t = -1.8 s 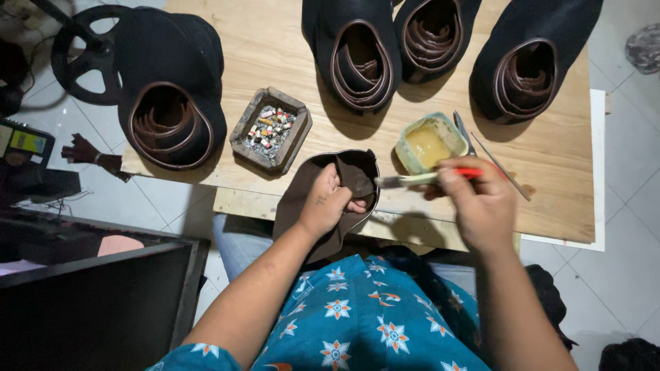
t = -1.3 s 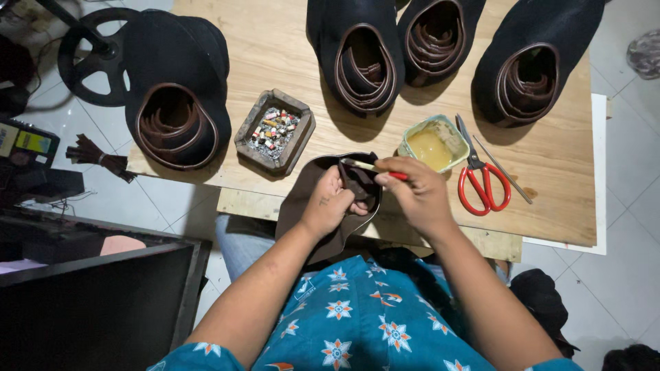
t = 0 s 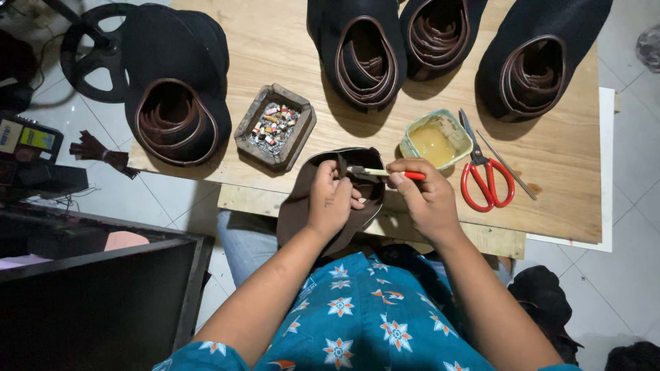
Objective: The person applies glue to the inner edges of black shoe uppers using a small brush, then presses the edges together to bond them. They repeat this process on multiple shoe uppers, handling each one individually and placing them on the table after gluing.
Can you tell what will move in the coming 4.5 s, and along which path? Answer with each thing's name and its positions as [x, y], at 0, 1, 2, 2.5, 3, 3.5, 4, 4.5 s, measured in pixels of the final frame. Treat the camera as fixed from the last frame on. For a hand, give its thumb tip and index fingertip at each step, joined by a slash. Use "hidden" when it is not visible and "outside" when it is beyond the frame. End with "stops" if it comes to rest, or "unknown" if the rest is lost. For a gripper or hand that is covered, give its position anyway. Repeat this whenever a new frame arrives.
small glue brush with red handle: [386, 173] [387, 178] [400, 182] [391, 183] [383, 170] [373, 182] [400, 185] [390, 182]
left hand: [349, 179]/[349, 166] [351, 176]/[349, 174] [341, 176]/[340, 181] [342, 177]/[341, 180] [345, 175]/[347, 173] [348, 179]/[352, 173] [341, 170]/[343, 170] [353, 183]/[356, 182]
right hand: [397, 178]/[393, 169] [392, 184]/[396, 175] [398, 181]/[407, 174] [391, 181]/[401, 171] [392, 178]/[393, 166] [377, 192]/[378, 181] [407, 187]/[408, 177] [386, 185]/[387, 172]

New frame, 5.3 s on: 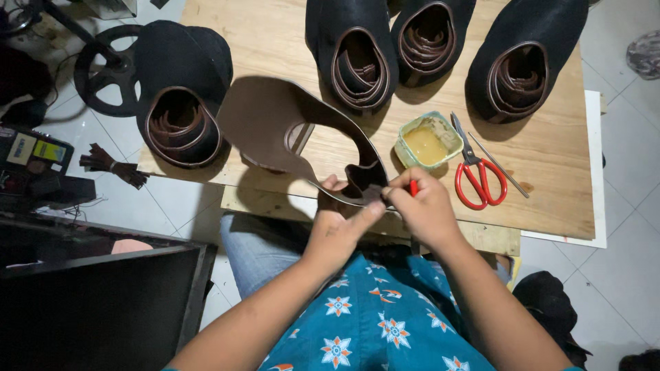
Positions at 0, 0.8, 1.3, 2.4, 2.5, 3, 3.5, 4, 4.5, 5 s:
small glue brush with red handle: [404, 193] [466, 137] [473, 149] [381, 177] [381, 175] [357, 190] [368, 199] [370, 204] [384, 200] [441, 143]
black shoe upper with brown lining: [301, 141] [338, 114] [348, 118] [330, 131] [320, 133] [310, 147] [304, 173] [309, 162] [360, 145] [354, 132]
left hand: [378, 210]/[365, 186] [337, 169]/[328, 156] [346, 164]/[329, 161] [338, 180]/[325, 165] [337, 181]/[327, 169] [324, 186]/[321, 178] [325, 198]/[325, 191] [329, 192]/[328, 181] [334, 188]/[325, 171] [336, 174]/[318, 156]
right hand: [389, 191]/[393, 192] [473, 129]/[469, 131] [467, 151]/[469, 146] [380, 183]/[384, 168] [378, 180]/[380, 167] [358, 194]/[359, 187] [370, 205]/[372, 196] [370, 210]/[373, 202] [376, 202]/[382, 196] [437, 140]/[444, 135]

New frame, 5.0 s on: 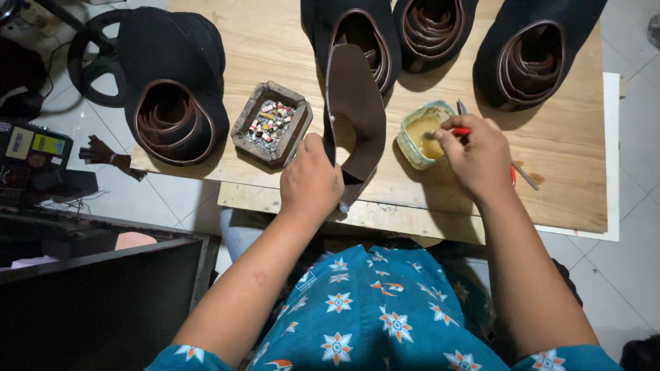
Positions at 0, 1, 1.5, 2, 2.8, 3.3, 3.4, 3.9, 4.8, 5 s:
small glue brush with red handle: [447, 134] [379, 203] [373, 214] [380, 207] [361, 206] [371, 204] [365, 208] [398, 202] [400, 207] [442, 207]
black shoe upper with brown lining: [355, 124] [364, 134] [371, 143] [365, 147] [301, 152] [304, 150] [309, 149] [362, 136] [329, 136] [326, 148]
left hand: [337, 168]/[318, 150] [338, 177]/[323, 159] [337, 179]/[325, 163] [335, 181]/[319, 161] [315, 186]/[310, 179] [317, 189]/[312, 181] [319, 189]/[315, 181] [339, 185]/[321, 164] [317, 180]/[301, 167] [313, 183]/[305, 171]
right hand: [442, 131]/[450, 125] [373, 209]/[378, 201] [369, 215]/[376, 208] [377, 210]/[383, 206] [362, 212]/[361, 203] [374, 208]/[373, 206] [372, 215]/[370, 210] [397, 211]/[401, 202] [413, 191]/[411, 189] [450, 175]/[442, 161]

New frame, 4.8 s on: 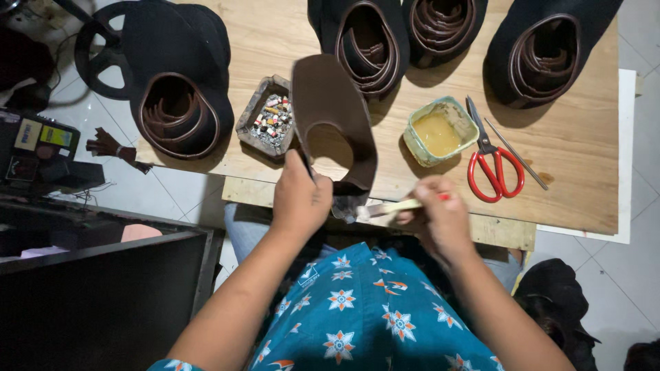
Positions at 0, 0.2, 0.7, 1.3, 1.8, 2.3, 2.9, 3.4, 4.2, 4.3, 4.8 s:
small glue brush with red handle: [405, 205] [448, 205] [432, 186] hidden hidden hidden hidden [408, 216] hidden hidden hidden
black shoe upper with brown lining: [334, 132] [331, 144] [367, 173] [268, 47] outside outside stops
black shoe upper with brown lining: hidden hidden hidden hidden hidden hidden [190, 103] [125, 237] [352, 189] [356, 192] [320, 212]
left hand: [321, 176]/[306, 162] [318, 179]/[309, 167] [334, 175]/[334, 168] [207, 42]/[220, 36] outside outside [190, 150]/[172, 145] [210, 204]/[202, 199] [273, 206]/[269, 199] [261, 207]/[256, 203] [392, 207]/[375, 195]
right hand: [419, 189]/[417, 187] [456, 173]/[449, 158] [406, 177]/[398, 175] [384, 205]/[405, 206] [385, 207]/[406, 209] [385, 207]/[406, 209] [385, 206]/[405, 207] [380, 219]/[393, 212] [421, 194]/[425, 192] [424, 194]/[429, 189] [389, 190]/[389, 191]

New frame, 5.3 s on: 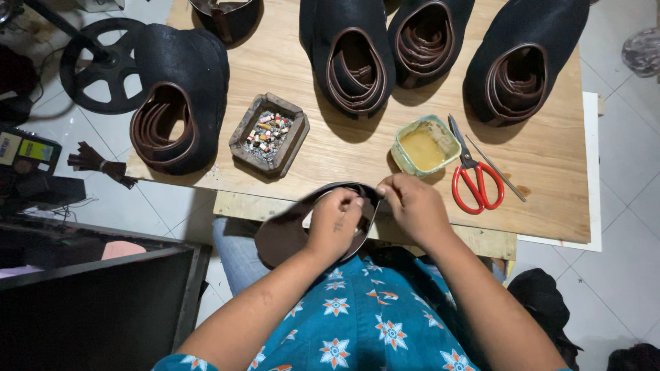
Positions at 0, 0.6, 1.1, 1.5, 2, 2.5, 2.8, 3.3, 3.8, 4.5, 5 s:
small glue brush with red handle: hidden [451, 157] [442, 146] [432, 177] [380, 173] [362, 177] [360, 174] [370, 179] [377, 183] [383, 183] [415, 177]
black shoe upper with brown lining: [316, 225] [319, 210] stops
left hand: [359, 203]/[358, 202] [343, 194]/[327, 172] [346, 189]/[325, 164] [347, 192]/[328, 166] [348, 193]/[331, 165] [350, 191]/[345, 166] [350, 190]/[347, 165] [350, 192]/[348, 168] [347, 190]/[341, 170] [340, 184]/[340, 185] [330, 181]/[332, 178]
right hand: [381, 188]/[385, 186] [449, 160]/[440, 140] [446, 142]/[450, 134] [438, 178]/[439, 168] [382, 177]/[382, 169] [372, 182]/[369, 173] [368, 183]/[365, 171] [378, 186]/[375, 177] [384, 190]/[383, 181] [386, 193]/[389, 184] [429, 171]/[430, 162]

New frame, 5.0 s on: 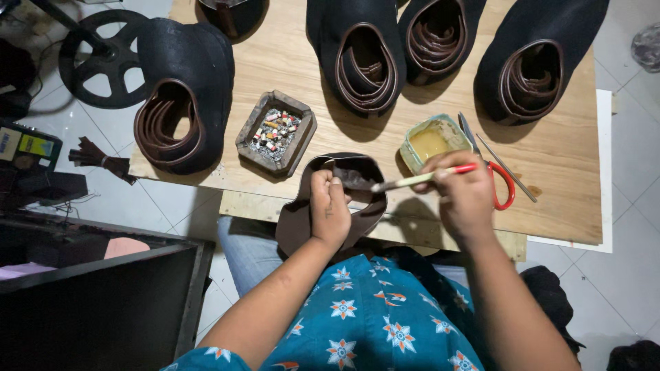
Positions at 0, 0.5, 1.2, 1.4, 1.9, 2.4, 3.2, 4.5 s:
small glue brush with red handle: [425, 177] [477, 143] [397, 174] [408, 177] [395, 190] [375, 188] [386, 191] [455, 186]
black shoe upper with brown lining: [329, 206] [329, 204] [330, 201] [331, 204] [337, 209] [346, 214] [349, 214] [339, 228]
left hand: [337, 180]/[338, 177] [338, 180]/[339, 175] [341, 175]/[346, 173] [343, 176]/[345, 180] [367, 204]/[362, 191] [348, 164]/[345, 146] [342, 156]/[343, 153] [297, 210]/[291, 194]
right hand: [439, 171]/[441, 163] [473, 146]/[478, 141] [394, 176]/[401, 170] [409, 168]/[413, 169] [396, 194]/[401, 187] [372, 196]/[376, 181] [395, 194]/[398, 187] [450, 187]/[456, 179]

